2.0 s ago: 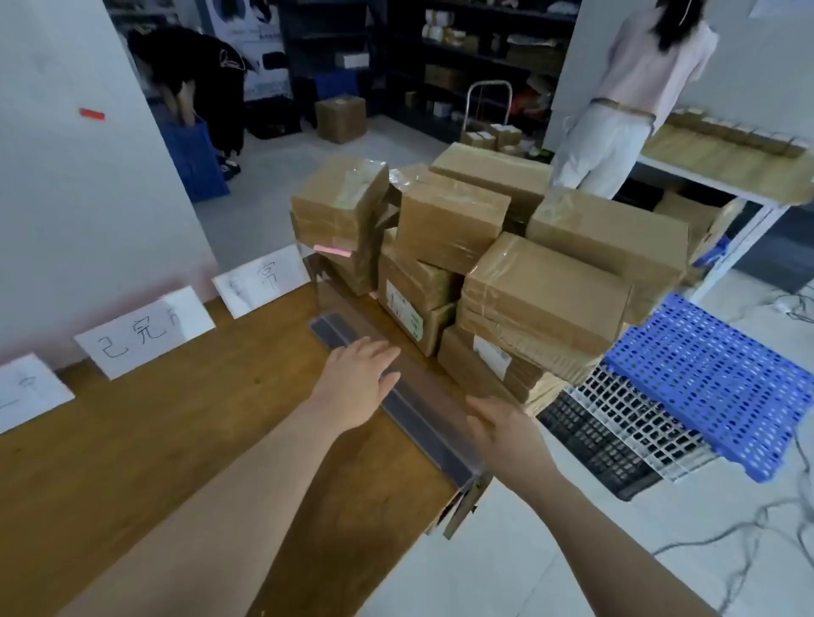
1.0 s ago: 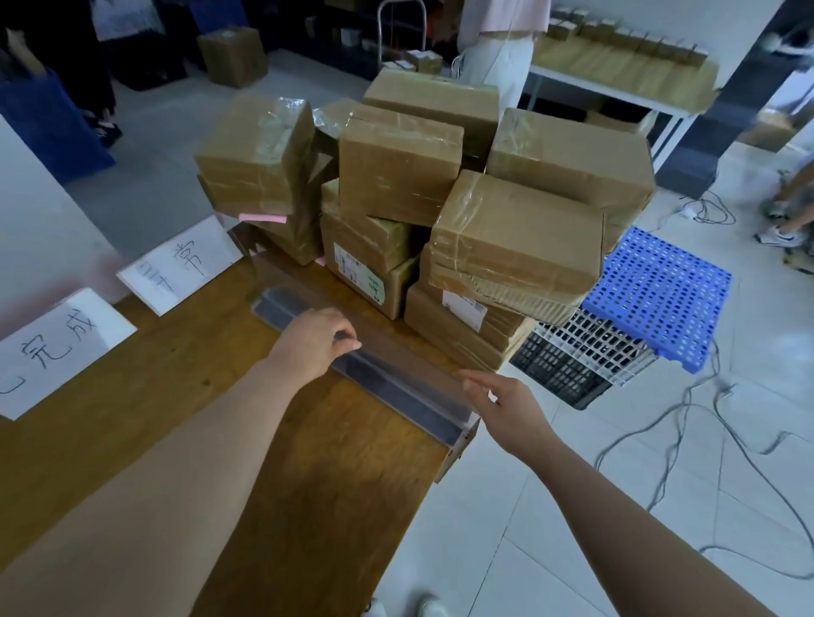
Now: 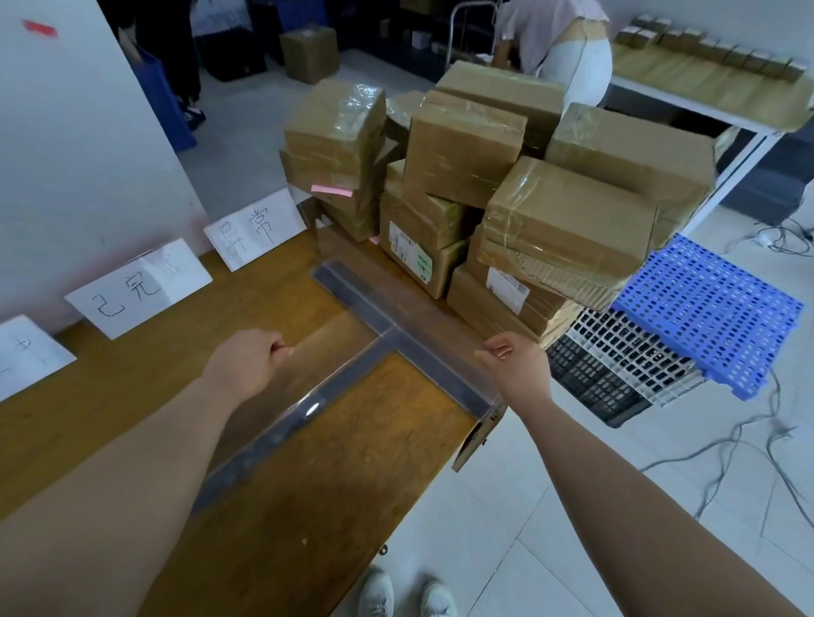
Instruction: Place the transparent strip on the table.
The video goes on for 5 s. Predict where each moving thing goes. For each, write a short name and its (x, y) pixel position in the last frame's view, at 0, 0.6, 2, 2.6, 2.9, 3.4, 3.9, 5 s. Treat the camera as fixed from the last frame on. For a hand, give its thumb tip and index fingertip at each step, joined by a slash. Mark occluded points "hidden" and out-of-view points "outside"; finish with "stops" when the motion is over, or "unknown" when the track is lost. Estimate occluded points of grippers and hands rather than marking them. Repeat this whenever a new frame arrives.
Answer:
transparent strip with dark base: (293, 417) (288, 431) outside outside outside outside outside outside
transparent strip with dark base: (407, 338) (407, 340) (165, 541) outside outside outside outside outside
left hand: (287, 347)/(277, 360) (279, 376)/(280, 381) outside outside outside outside outside outside
right hand: (478, 351)/(483, 346) (484, 346)/(478, 356) (201, 528)/(220, 554) outside outside outside outside outside

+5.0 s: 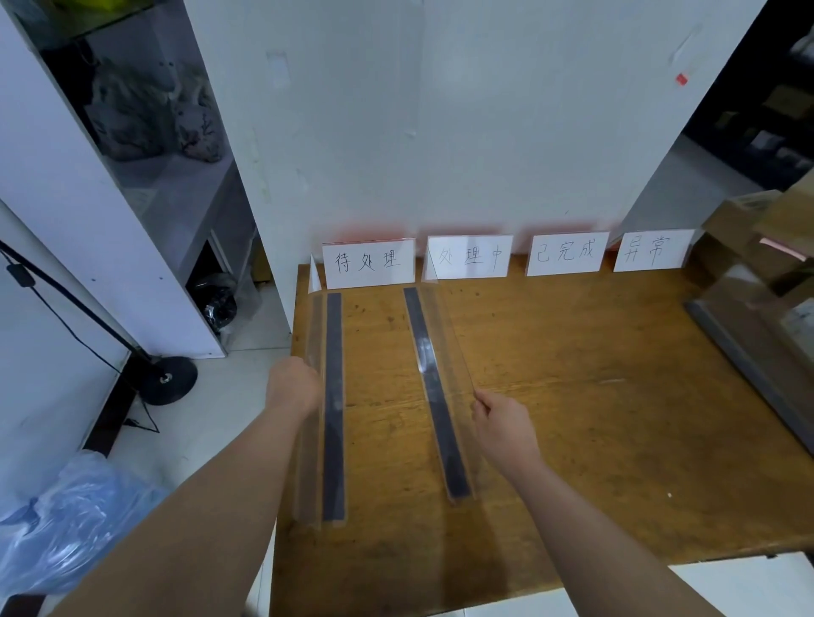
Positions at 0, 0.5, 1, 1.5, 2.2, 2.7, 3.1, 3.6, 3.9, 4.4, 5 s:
transparent strip with dark base: (331, 405) (331, 404) (333, 402) (333, 400) (335, 386) stops
left hand: (300, 370)/(307, 389) (304, 385)/(306, 389) (302, 383)/(305, 388) (307, 379)/(307, 383) (319, 368)/(303, 365) (441, 360)/(422, 320) (667, 387)/(641, 341) outside outside outside outside
right hand: (482, 398)/(471, 398) (482, 397)/(470, 404) (484, 395)/(474, 398) (484, 395)/(472, 397) (484, 377)/(496, 351) (578, 387)/(589, 355) outside outside outside outside outside

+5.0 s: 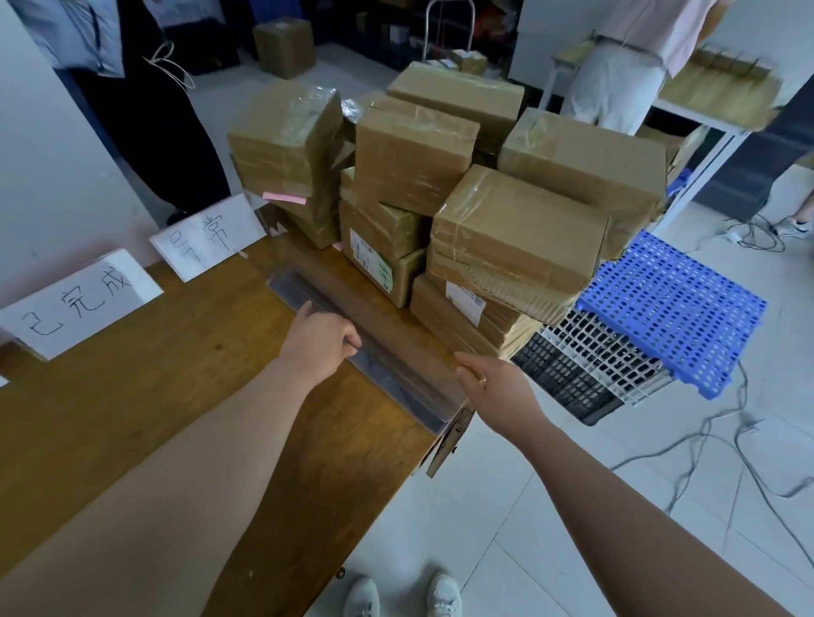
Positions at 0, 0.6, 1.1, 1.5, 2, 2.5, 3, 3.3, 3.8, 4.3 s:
transparent strip with dark base: (362, 350) (307, 402) (249, 466) (245, 483) (231, 487) (217, 547) (195, 581) (162, 566) (145, 550) (139, 547)
transparent strip with dark base: hidden (361, 355) (361, 355) (362, 360) (357, 371) (315, 415) (259, 434) (244, 428) (231, 404) (233, 394)
left hand: (356, 338)/(358, 337) (290, 352)/(294, 349) (244, 374)/(246, 374) (245, 387)/(245, 384) (201, 423)/(194, 441) (143, 513)/(150, 533) (81, 598)/(94, 593) (37, 584)/(52, 576) (16, 535)/(24, 535) (16, 527)/(15, 529)
right hand: (461, 367)/(455, 351) (447, 358)/(439, 346) (431, 361)/(432, 352) (431, 352)/(435, 363) (416, 343)/(416, 352) (374, 377)/(373, 387) (313, 419)/(313, 419) (293, 402)/(298, 404) (273, 384)/(276, 376) (276, 373)/(279, 376)

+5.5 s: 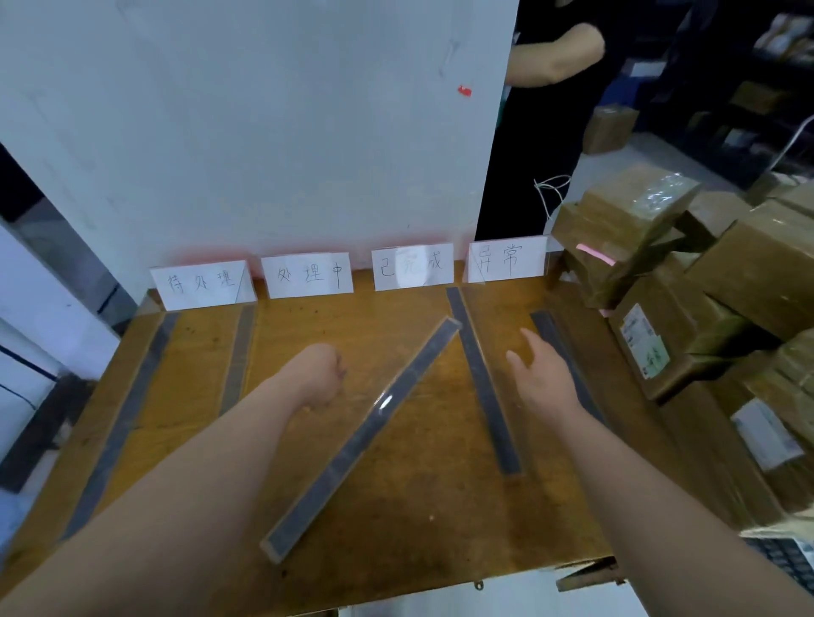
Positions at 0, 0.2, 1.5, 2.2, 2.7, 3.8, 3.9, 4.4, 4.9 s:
transparent strip with dark base: (362, 433) (381, 408) (415, 402) (360, 407) (359, 402) (360, 392) stops
left hand: (338, 375)/(341, 381) (333, 374)/(345, 378) (286, 379)/(271, 351) (218, 427)/(212, 400) (214, 425)/(209, 398) (213, 427)/(208, 398) (213, 427)/(206, 399) (221, 412)/(201, 388) (233, 391)/(221, 367)
right hand: (510, 350)/(525, 325) (489, 329)/(513, 291) (464, 404)/(461, 396) (382, 434)/(379, 452) (375, 422)/(371, 447) (373, 413)/(371, 432) (370, 415)/(370, 432) (371, 406)/(387, 391) (375, 405)/(398, 382)

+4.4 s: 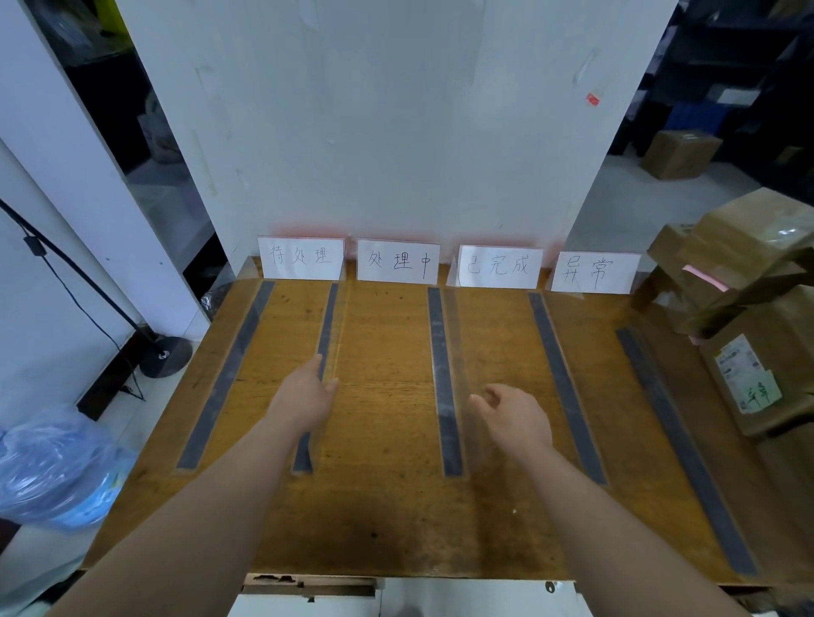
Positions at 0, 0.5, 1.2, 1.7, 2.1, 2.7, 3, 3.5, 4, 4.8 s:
transparent strip with dark base: (687, 445) (687, 445) (687, 445) (687, 445) (720, 440) (727, 443) (720, 434) (720, 429) (704, 411) (722, 407)
left hand: (335, 375)/(314, 350) (353, 357)/(340, 333) (540, 337)/(524, 303) (663, 391)/(634, 357) (655, 407)/(625, 373) (650, 407)/(630, 369) (646, 409)/(626, 370) (643, 407)/(619, 366) stops
right hand: (475, 392)/(485, 381) (478, 392)/(495, 375) (686, 398)/(701, 381) (793, 479)/(799, 468) outside/(789, 463) outside/(792, 469) (807, 476)/(789, 447) (805, 510)/(796, 496) (783, 506)/(769, 496) (813, 500)/(784, 497)

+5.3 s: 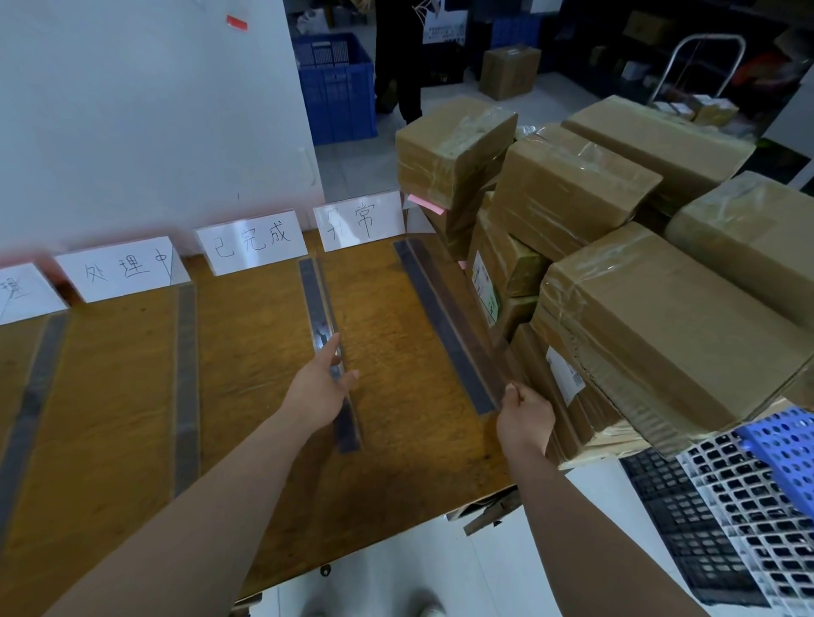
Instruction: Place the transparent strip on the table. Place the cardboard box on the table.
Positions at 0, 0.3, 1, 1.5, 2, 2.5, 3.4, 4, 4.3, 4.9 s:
transparent strip with dark base: (449, 324) (447, 323) (448, 321) (447, 318) (447, 317) (447, 318) (472, 368) (472, 368) (472, 368) hidden
taped brown cardboard box: (672, 328) (672, 328) (672, 328) (672, 328) (672, 328) (672, 328) (672, 328) (675, 336) (665, 372) (444, 439)
left hand: (356, 367)/(336, 326) (353, 367)/(335, 327) (354, 369)/(335, 328) (353, 370)/(333, 328) (356, 368)/(333, 328) (361, 371)/(328, 332) (475, 346)/(439, 274) (634, 272)/(560, 235) (619, 304)/(553, 277) (261, 446)/(300, 406)
right hand: (516, 386)/(503, 389) (513, 382)/(505, 377) (514, 382)/(498, 386) (514, 375)/(497, 383) (512, 375)/(509, 374) (497, 385)/(503, 384) (627, 396)/(654, 360) (772, 367)/(763, 368) (796, 383)/(765, 377) (571, 334)/(554, 334)

